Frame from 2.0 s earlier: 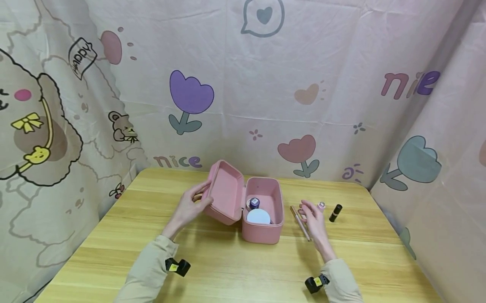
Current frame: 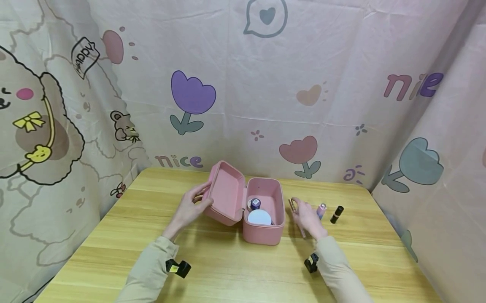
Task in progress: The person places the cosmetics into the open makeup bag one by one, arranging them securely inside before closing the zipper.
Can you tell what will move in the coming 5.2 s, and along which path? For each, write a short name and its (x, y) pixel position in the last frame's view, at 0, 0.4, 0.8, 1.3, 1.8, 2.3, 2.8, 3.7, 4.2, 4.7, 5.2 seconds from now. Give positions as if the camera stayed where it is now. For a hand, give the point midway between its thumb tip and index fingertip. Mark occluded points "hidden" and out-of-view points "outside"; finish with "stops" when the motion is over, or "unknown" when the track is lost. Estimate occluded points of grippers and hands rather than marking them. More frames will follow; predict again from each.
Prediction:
pink cosmetic pencil with gold cap: (297, 219) (294, 211) (294, 203) (294, 193) (291, 182) (281, 179) (272, 187) (270, 195) (266, 209) stops
right hand: (290, 208) (288, 200) (289, 192) (290, 182) (285, 171) (273, 169) (263, 178) (261, 186) (264, 184) (278, 178) (295, 196)

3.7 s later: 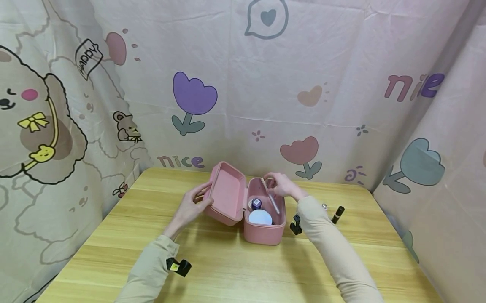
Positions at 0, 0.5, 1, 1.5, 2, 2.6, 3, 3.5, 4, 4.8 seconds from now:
pink cosmetic pencil with gold cap: (270, 195) (267, 209) stops
right hand: (262, 186) (265, 184) (279, 179) (296, 197) (300, 213) (304, 221) stops

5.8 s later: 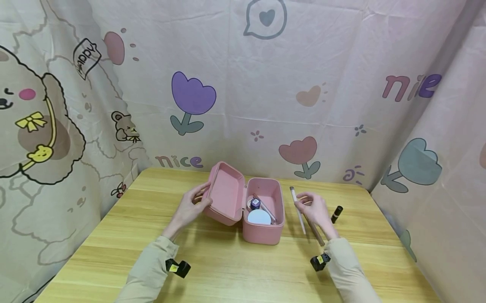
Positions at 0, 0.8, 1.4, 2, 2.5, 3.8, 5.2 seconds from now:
white slim makeup brush: (298, 210) (289, 195) (274, 190) (269, 191) (266, 204) (268, 208) (268, 208)
right hand: (293, 202) (284, 186) (267, 183) (260, 184) (260, 188) (301, 209) (309, 223)

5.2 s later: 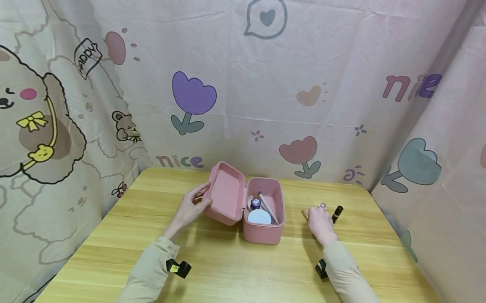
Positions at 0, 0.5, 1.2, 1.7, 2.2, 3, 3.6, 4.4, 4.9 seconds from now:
brown cosmetic pencil with gold cap: (313, 226) (313, 226) (309, 222) (303, 215) (299, 206) (286, 186) (273, 189) (268, 209) (268, 209)
right hand: (309, 222) (309, 222) (303, 219) (298, 212) (294, 200) (281, 181) (267, 185) (267, 186) (287, 190)

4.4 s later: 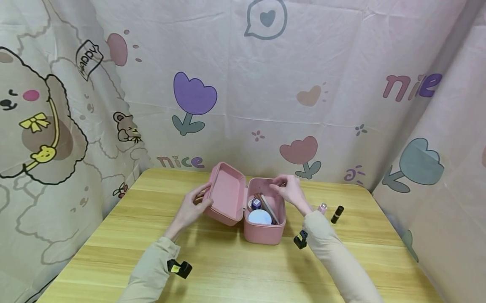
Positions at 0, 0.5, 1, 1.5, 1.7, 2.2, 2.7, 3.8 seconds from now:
pink and blue lipstick tube: (321, 211) (321, 211) (321, 211) (321, 211) (321, 211) (321, 211) (318, 211) (291, 181)
right hand: (268, 186) (288, 190) (307, 193) (315, 198) (317, 199) (318, 203) (317, 202) (291, 173)

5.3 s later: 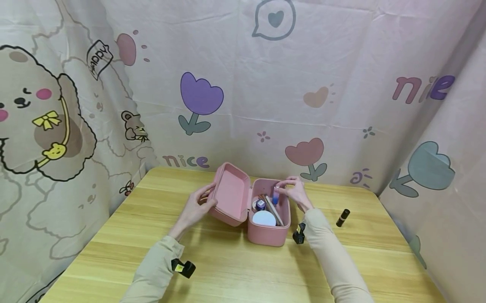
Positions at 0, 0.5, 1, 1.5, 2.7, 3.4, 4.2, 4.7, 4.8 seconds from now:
black lipstick tube: (342, 218) (342, 218) (342, 218) (342, 218) (342, 218) (339, 216) (314, 196) (306, 186) (304, 186)
right hand: (273, 188) (273, 187) (278, 186) (291, 190) (348, 204) (338, 208) (314, 188) (305, 179) (302, 178)

